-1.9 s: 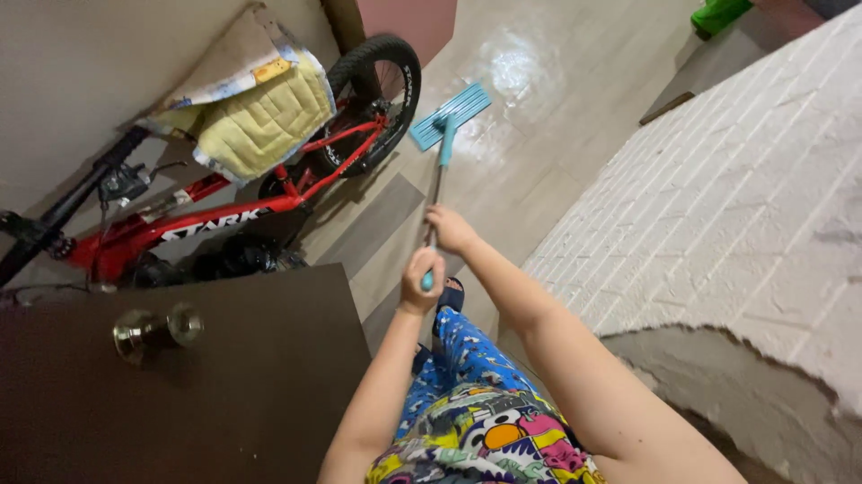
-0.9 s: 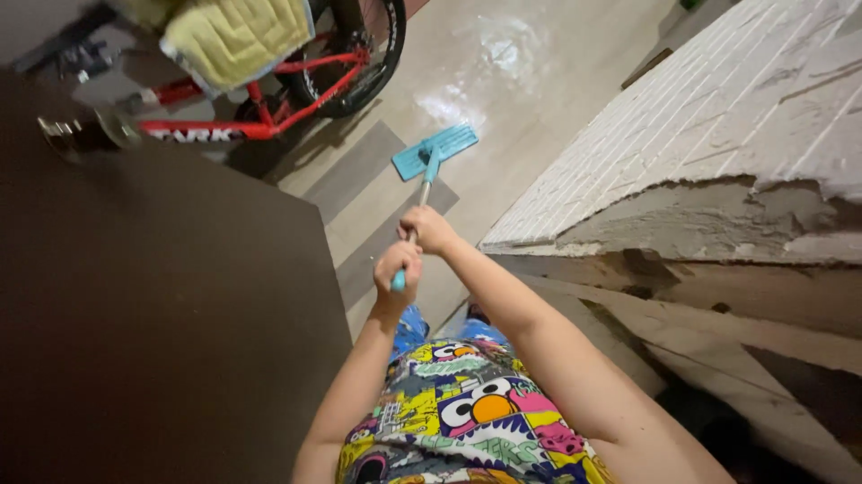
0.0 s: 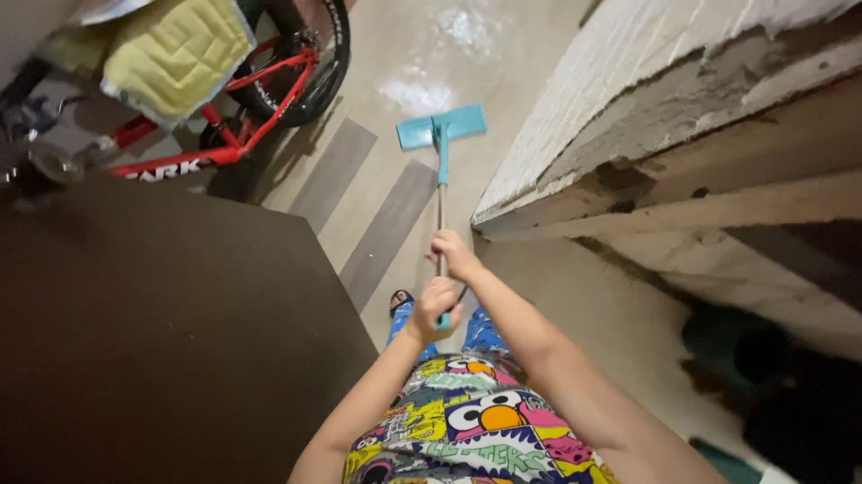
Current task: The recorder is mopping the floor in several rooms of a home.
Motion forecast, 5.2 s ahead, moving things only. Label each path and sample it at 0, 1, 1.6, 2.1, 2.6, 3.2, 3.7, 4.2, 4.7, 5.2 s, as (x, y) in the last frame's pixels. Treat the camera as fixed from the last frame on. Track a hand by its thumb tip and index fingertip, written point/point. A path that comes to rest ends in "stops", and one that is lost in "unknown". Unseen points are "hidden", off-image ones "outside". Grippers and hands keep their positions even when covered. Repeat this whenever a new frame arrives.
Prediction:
teal flat mop: (443, 168) (449, 157) (455, 113) (403, 191) (432, 179) (413, 315) (368, 252) (346, 217) (332, 223) (317, 226)
left hand: (456, 304)/(449, 305) (440, 253)/(432, 259) (435, 215)/(431, 214) (370, 275)/(364, 286) (472, 294)/(469, 297) (486, 421)/(488, 438) (449, 325)/(449, 336) (439, 282)/(438, 286) (421, 288)/(419, 292) (418, 278)/(417, 283)
right hand: (427, 254)/(438, 249) (421, 202)/(428, 199) (431, 188)/(429, 177) (361, 242)/(375, 242) (434, 245)/(439, 241) (433, 362)/(438, 353) (410, 293)/(398, 282) (398, 257)/(390, 258) (383, 281)/(384, 274) (379, 278)/(379, 270)

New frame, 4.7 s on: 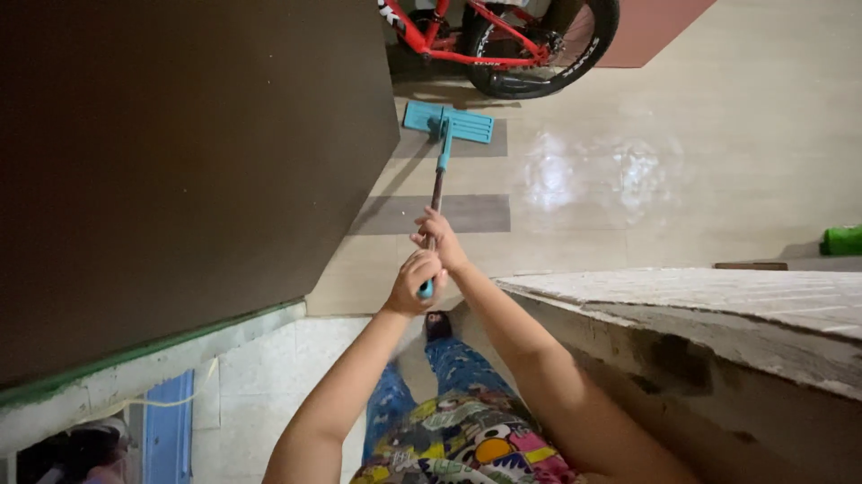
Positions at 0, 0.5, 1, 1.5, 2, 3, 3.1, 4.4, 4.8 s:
teal flat mop: (443, 159) (432, 147) (425, 87) (431, 99) (421, 126) (431, 217) (409, 256) (387, 245) (403, 202)
left hand: (442, 271)/(437, 271) (449, 263)/(445, 264) (442, 172)/(440, 178) (458, 204)/(453, 208) (417, 218)/(408, 223) (427, 315)/(419, 317) (382, 360)/(375, 364) (323, 360)/(322, 366) (379, 295)/(373, 301)
right hand: (413, 238)/(420, 234) (415, 232)/(422, 227) (446, 206)/(447, 172) (436, 185)/(430, 180) (396, 200)/(398, 195) (403, 277)/(414, 274) (370, 316)/(379, 313) (337, 325)/(342, 319) (387, 255)/(381, 245)

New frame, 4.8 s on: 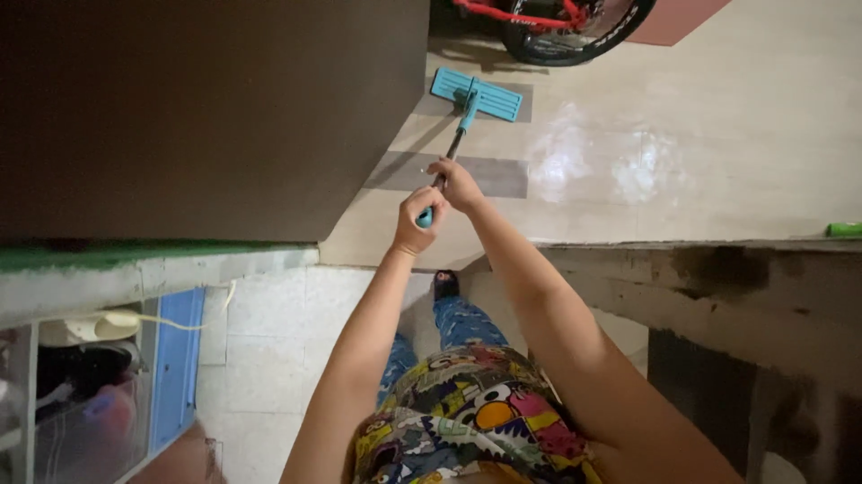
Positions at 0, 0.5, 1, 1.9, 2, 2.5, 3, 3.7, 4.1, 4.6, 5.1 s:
teal flat mop: (467, 121) (395, 230) (387, 237) (498, 150) (496, 166) (516, 158) (539, 138) (376, 289) (407, 267) (519, 233) (511, 235)
left hand: (442, 202)/(436, 207) (327, 344)/(323, 348) (280, 352)/(277, 368) (449, 246)/(445, 250) (437, 255)/(432, 262) (457, 235)/(449, 249) (504, 223)/(499, 228) (298, 396)/(298, 406) (364, 372)/(354, 376) (512, 356)/(504, 353) (471, 333)/(458, 335)
right hand: (435, 182)/(431, 171) (339, 303)/(339, 301) (311, 318)/(317, 310) (429, 220)/(443, 224) (420, 232)/(434, 235) (439, 217)/(448, 215) (482, 198)/(486, 190) (323, 322)/(335, 321) (362, 309)/(375, 302) (479, 287)/(486, 284) (468, 266)/(479, 258)

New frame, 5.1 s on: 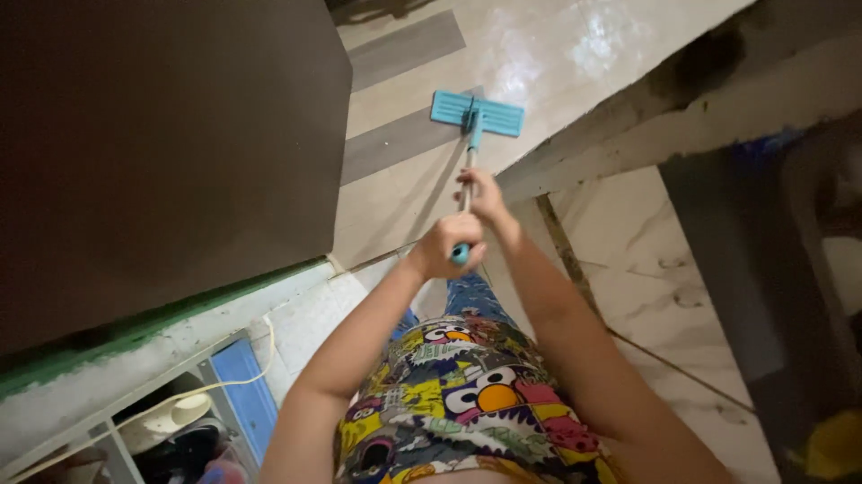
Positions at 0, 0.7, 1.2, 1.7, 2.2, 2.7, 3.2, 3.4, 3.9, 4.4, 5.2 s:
teal flat mop: (474, 138) (375, 223) (488, 164) (473, 187) (371, 298) (426, 304) (386, 346) (352, 371) (402, 354) (452, 343) (381, 345)
left hand: (477, 244)/(466, 251) (342, 348)/(334, 352) (491, 282)/(483, 288) (475, 311)/(463, 319) (349, 437)/(350, 448) (446, 455)/(433, 461) outside outside outside outside outside
right hand: (453, 193)/(460, 180) (352, 272)/(357, 265) (465, 219)/(466, 215) (447, 237)/(450, 232) (349, 339)/(358, 332) (415, 327)/(422, 324) (366, 373)/(372, 370) (332, 402)/(340, 395) (404, 375)/(407, 371) (440, 353)/(444, 347) (357, 339)/(361, 342)

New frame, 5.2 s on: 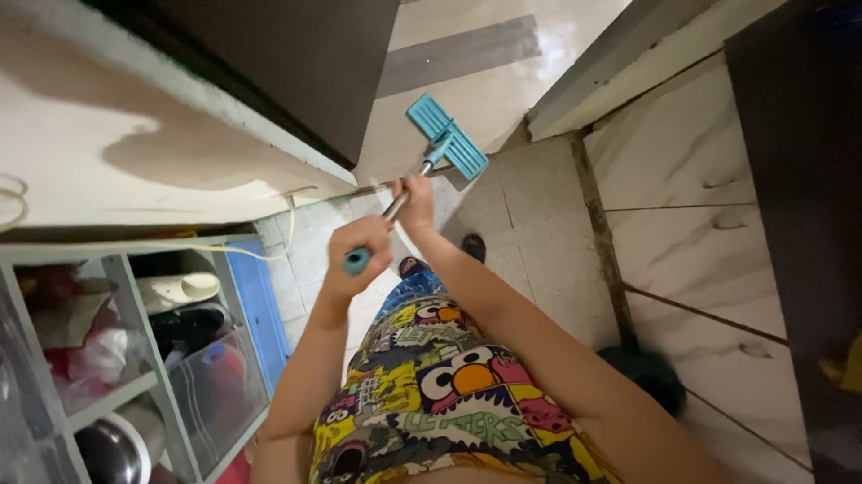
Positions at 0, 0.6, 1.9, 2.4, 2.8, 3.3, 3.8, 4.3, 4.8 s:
teal flat mop: (436, 153) (501, 81) (375, 180) (491, 222) (585, 204) (667, 202) (693, 184) (635, 175) (631, 159)
left hand: (386, 254)/(376, 256) (482, 141)/(473, 142) (349, 255)/(323, 257) (420, 255)/(416, 272) (573, 267)/(563, 266) (727, 273)/(708, 268) (717, 274)/(712, 270) (606, 267)/(598, 268) (612, 241)/(597, 242)
right hand: (398, 182)/(402, 185) (469, 109)/(477, 117) (341, 215)/(345, 204) (423, 237)/(423, 223) (517, 226)/(526, 220) (587, 203)/(580, 204) (598, 208)/(601, 202) (537, 209)/(544, 215) (547, 190)/(557, 196)

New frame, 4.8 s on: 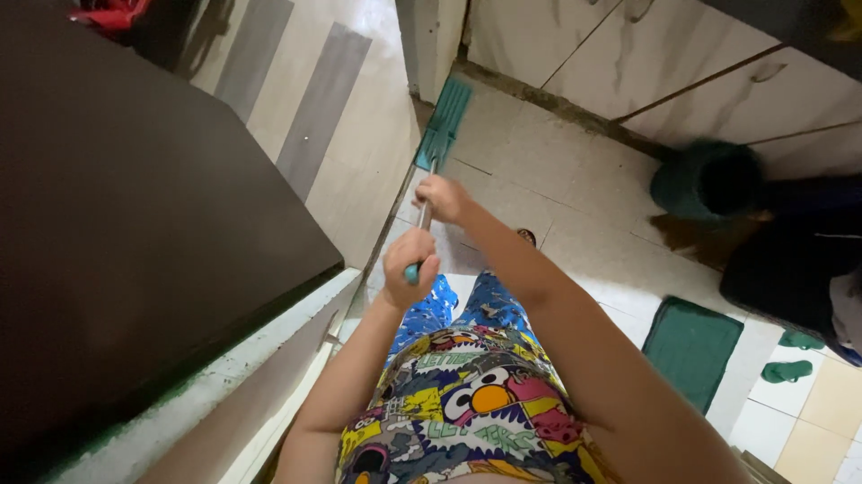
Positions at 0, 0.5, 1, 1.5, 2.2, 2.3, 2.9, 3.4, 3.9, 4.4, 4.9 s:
teal flat mop: (438, 148) (436, 171) (384, 231) (363, 318) (322, 365) (318, 365) (227, 417) (338, 378) (320, 392) (223, 430) (288, 399)
left hand: (437, 253)/(428, 261) (447, 296)/(439, 300) (331, 391)/(334, 397) (301, 414)/(303, 415) (304, 456)/(302, 451) (296, 460)/(290, 458) outside outside outside outside outside
right hand: (412, 203)/(424, 201) (421, 223)/(428, 223) (358, 293)/(363, 290) (351, 330)/(346, 325) (310, 360)/(315, 345) (314, 357)/(319, 340) (259, 396)/(255, 397) (355, 374)/(349, 362) (337, 387)/(334, 375) (251, 413)/(257, 406) (326, 386)/(324, 377)

